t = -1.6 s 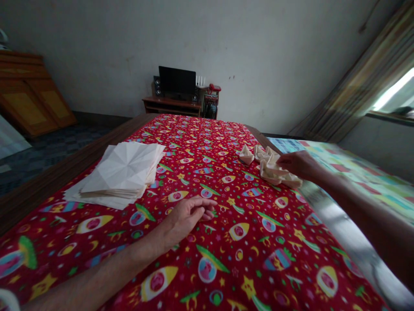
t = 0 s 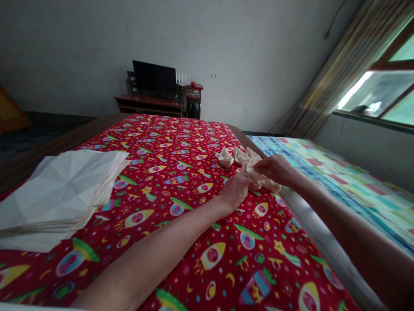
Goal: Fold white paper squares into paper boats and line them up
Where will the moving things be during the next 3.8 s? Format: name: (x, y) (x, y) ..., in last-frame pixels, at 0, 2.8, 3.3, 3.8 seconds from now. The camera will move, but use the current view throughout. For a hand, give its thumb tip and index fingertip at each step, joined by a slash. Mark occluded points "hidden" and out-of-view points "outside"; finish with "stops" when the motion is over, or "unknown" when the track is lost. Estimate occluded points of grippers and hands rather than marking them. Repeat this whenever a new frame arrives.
left hand: (255, 183)/(261, 189) (214, 191)/(231, 184) (186, 206)/(205, 199) (141, 189)/(158, 176)
right hand: (259, 170)/(253, 171) (247, 175)/(249, 178) unknown

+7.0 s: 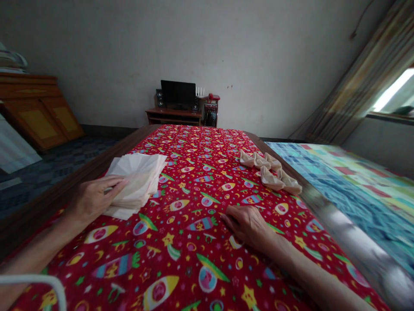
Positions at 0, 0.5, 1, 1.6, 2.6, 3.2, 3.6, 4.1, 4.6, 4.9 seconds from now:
white creased paper square: (131, 176) (197, 195) (211, 208) (216, 210) (214, 207) stops
left hand: (126, 183)/(129, 184) (203, 222)/(202, 225) (190, 224)/(201, 211) (192, 221)/(195, 228) (196, 206)/(200, 201) (210, 218)/(217, 208) (211, 220)/(219, 209) (213, 228)/(225, 216) stops
right hand: (224, 217)/(232, 225) (225, 218)/(220, 199) (239, 221)/(224, 221) (244, 227)/(238, 232) (231, 201)/(236, 211) (231, 201)/(235, 210) (231, 201)/(235, 211) (231, 202)/(235, 211) (224, 220)/(217, 208) (221, 258)/(219, 217)

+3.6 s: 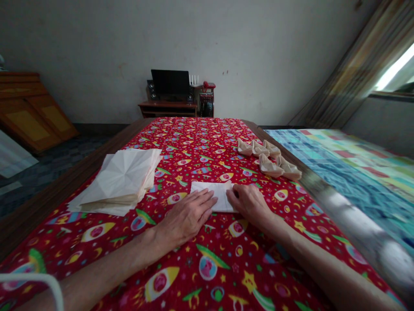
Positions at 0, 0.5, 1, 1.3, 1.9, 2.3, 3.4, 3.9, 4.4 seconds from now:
white creased paper square: (213, 197) (213, 196) (213, 195) (214, 195) (213, 198) (213, 196) (215, 192) (210, 197) (205, 205)
left hand: (210, 210)/(218, 199) (213, 219)/(224, 206) (213, 222)/(222, 210) (214, 221)/(223, 208) (192, 225)/(203, 213) (211, 209)/(214, 191) (204, 207)/(204, 205) (196, 201)/(206, 195) (191, 211)/(199, 211)
right hand: (230, 191)/(235, 200) (230, 191)/(235, 200) (222, 210)/(216, 199) (221, 246)/(217, 207) (235, 232)/(229, 216) (218, 211)/(218, 190) (209, 214)/(210, 213) (213, 212)/(211, 213) (227, 216)/(216, 215)

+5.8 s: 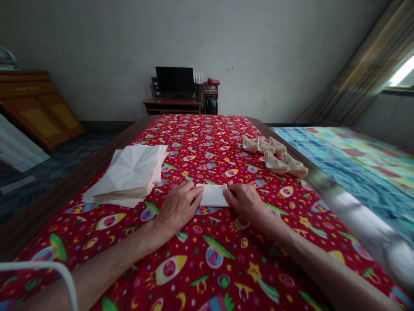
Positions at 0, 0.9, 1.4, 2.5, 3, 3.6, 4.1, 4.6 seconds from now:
white creased paper square: (212, 195) (212, 195) (211, 193) (212, 194) (211, 194) (220, 190) (221, 192) (225, 183)
left hand: (201, 194)/(204, 190) (211, 214)/(220, 201) (212, 215)/(220, 203) (196, 216)/(205, 205) (193, 209)/(200, 203) (217, 186)/(225, 183) (219, 189)/(226, 187) (220, 177)/(221, 179)
right hand: (226, 190)/(230, 200) (225, 190)/(229, 199) (222, 219)/(214, 204) (234, 209)/(232, 215) (227, 203)/(232, 206) (228, 199)/(230, 199) (230, 198)/(231, 195) (237, 190)/(235, 192)

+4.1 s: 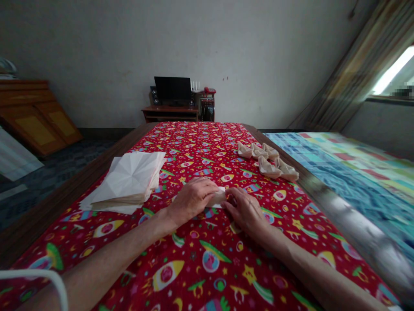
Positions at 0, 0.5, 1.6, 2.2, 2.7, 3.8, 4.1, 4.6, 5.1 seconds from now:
white creased paper square: (217, 197) (220, 188) (211, 196) (211, 197) (211, 197) (211, 198) stops
left hand: (215, 193)/(222, 192) (216, 183)/(216, 184) (203, 209)/(197, 215) (201, 209)/(195, 215) (201, 209)/(195, 215) (196, 222)/(216, 212) (192, 231)/(212, 216) (199, 231)/(211, 216) (193, 228)/(200, 224)
right hand: (226, 202)/(227, 200) (232, 194)/(230, 196) (222, 213)/(224, 216) (227, 224)/(219, 222) (225, 225)/(218, 222) (229, 225)/(218, 221) (230, 227)/(222, 223) (226, 225)/(220, 221) (226, 199)/(223, 194)

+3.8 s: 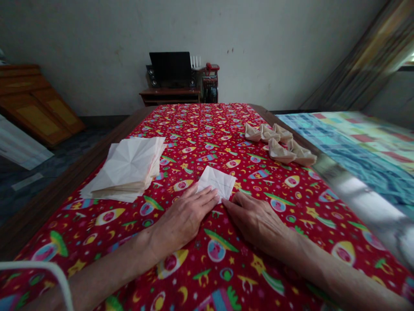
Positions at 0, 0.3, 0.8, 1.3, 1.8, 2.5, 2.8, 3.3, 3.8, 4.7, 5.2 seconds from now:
left hand: (200, 210)/(221, 200) (197, 218)/(217, 203) (204, 219)/(216, 204) (197, 217)/(205, 212) (202, 196)/(213, 197) (196, 207)/(214, 197) (196, 208)/(213, 199) (201, 208)/(218, 196) (205, 213)/(219, 201) (204, 214)/(221, 202) (208, 214)/(223, 200)
right hand: (236, 213)/(224, 208) (237, 214)/(228, 210) (233, 213)/(226, 208) (232, 187)/(229, 181) (238, 199)/(230, 190) (233, 211)/(225, 210) (226, 192)/(227, 198) (219, 188)/(222, 190) (218, 187)/(223, 190) (224, 235)/(216, 202) (235, 212)/(230, 202)

